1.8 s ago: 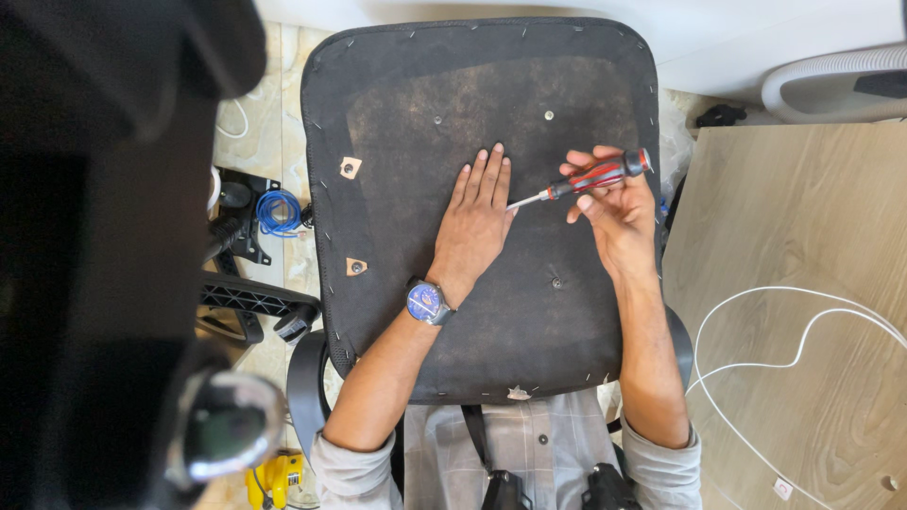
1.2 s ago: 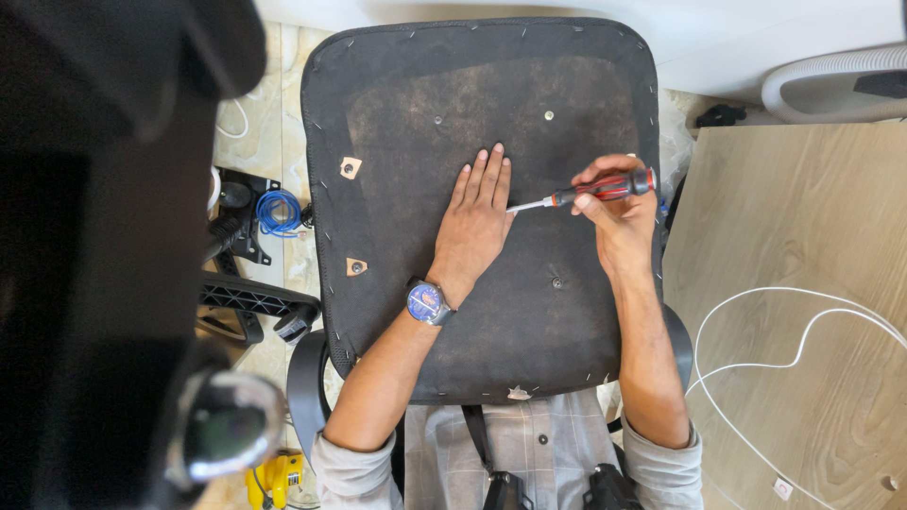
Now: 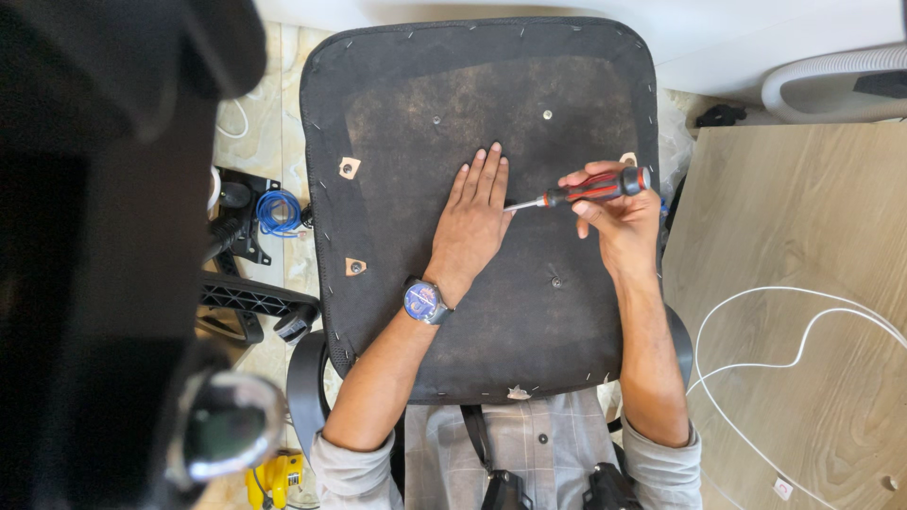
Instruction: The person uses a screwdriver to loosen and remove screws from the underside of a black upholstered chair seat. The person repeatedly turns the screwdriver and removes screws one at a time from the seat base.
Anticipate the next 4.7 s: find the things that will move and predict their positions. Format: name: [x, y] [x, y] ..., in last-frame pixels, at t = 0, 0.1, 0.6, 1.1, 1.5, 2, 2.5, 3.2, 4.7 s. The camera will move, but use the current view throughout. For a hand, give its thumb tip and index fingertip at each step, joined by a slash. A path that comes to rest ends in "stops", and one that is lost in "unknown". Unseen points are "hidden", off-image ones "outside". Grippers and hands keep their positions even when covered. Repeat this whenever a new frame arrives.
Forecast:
left hand: [516, 207]/[502, 159] [515, 209]/[501, 159] [515, 208]/[501, 159] [514, 209]/[501, 158] [514, 207]/[501, 159] [515, 207]/[502, 156] [485, 245]/[504, 233] [535, 232]/[503, 162] [532, 229]/[501, 162]
right hand: [572, 202]/[587, 166] [567, 201]/[590, 171] [578, 201]/[600, 161] [569, 198]/[592, 167] [575, 203]/[595, 161] [573, 203]/[590, 169] [582, 196]/[608, 148] [578, 202]/[603, 160] [578, 199]/[595, 157]

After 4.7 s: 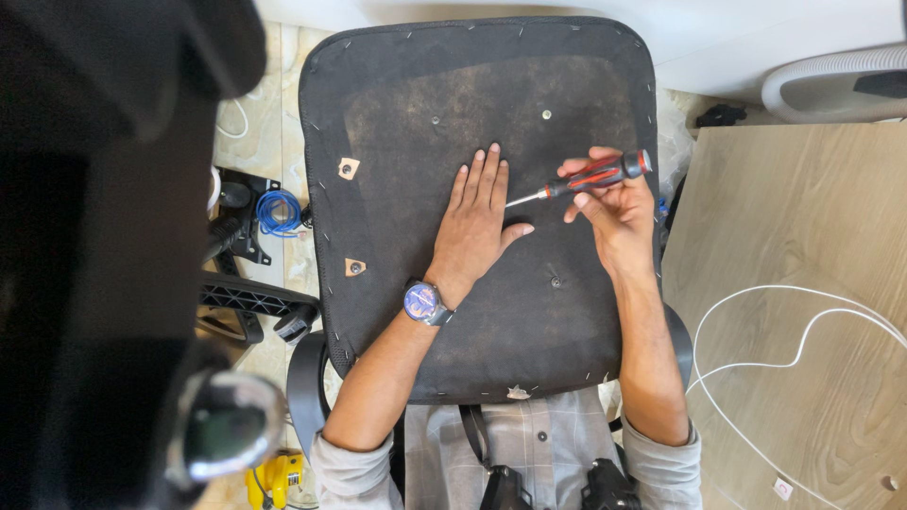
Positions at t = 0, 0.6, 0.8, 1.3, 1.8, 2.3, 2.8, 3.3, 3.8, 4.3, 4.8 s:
left hand: [532, 229]/[501, 162] [532, 229]/[501, 162] [532, 229]/[501, 162] [531, 230]/[500, 162] [531, 229]/[500, 161] [531, 228]/[500, 161] [531, 229]/[500, 161] [512, 204]/[506, 166] stops

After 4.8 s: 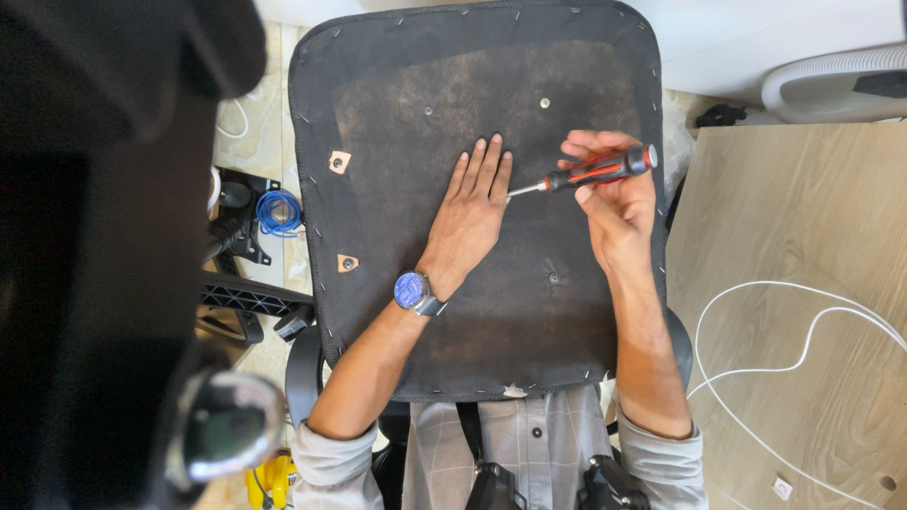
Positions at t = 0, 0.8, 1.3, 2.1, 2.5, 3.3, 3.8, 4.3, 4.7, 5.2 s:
red and black screwdriver: [595, 170] [607, 186] [602, 169] [606, 176] [602, 171] [602, 167] [598, 167] stops
right hand: [579, 191]/[606, 146] [579, 184]/[613, 166] [587, 188]/[610, 148] [570, 180]/[594, 156] [572, 185]/[594, 149] [559, 181]/[587, 141] [573, 187]/[595, 145] [569, 186]/[594, 147] [574, 188]/[601, 147] [570, 196]/[592, 151]

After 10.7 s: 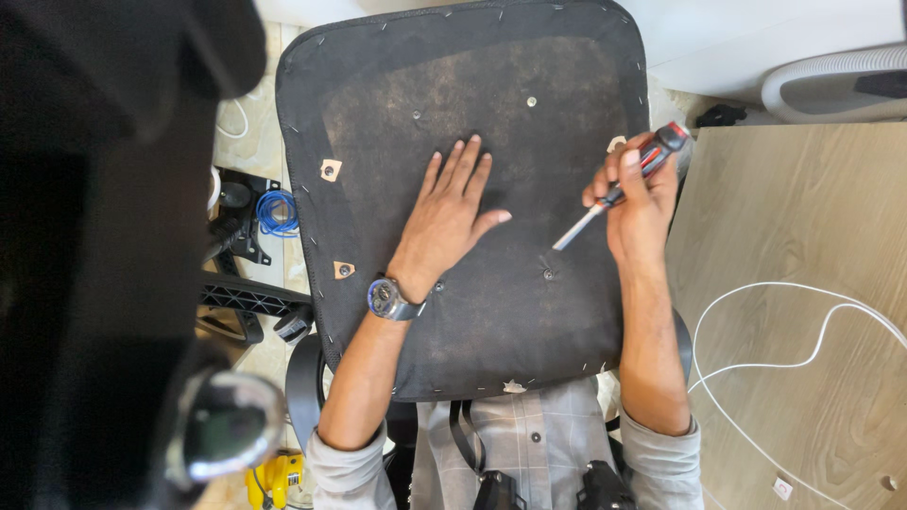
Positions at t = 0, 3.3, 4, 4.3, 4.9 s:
red and black screwdriver: [633, 173] [684, 75] [598, 180] [606, 194] [600, 187]
right hand: [630, 151]/[633, 145] [714, 59]/[723, 25] [570, 190]/[601, 149] [571, 193]/[606, 170] [573, 198]/[604, 164]

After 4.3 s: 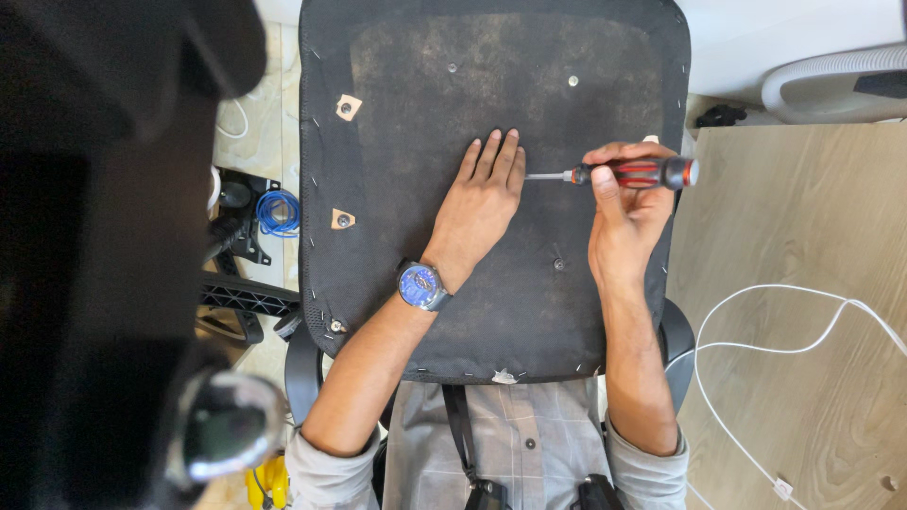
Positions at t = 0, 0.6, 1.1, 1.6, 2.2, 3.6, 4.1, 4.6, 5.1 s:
red and black screwdriver: [625, 174] [617, 170] [617, 179] [610, 176] [612, 185] [604, 180] [603, 178] [606, 185] [603, 174]
left hand: [505, 180]/[515, 149] [500, 179]/[516, 145] [496, 182]/[515, 145] [500, 184]/[515, 145] [508, 186]/[513, 147] [521, 199]/[516, 147] stops
right hand: [588, 173]/[626, 150] [589, 181]/[623, 146] [584, 179]/[618, 153] [583, 188]/[611, 155] [575, 187]/[608, 154] stops

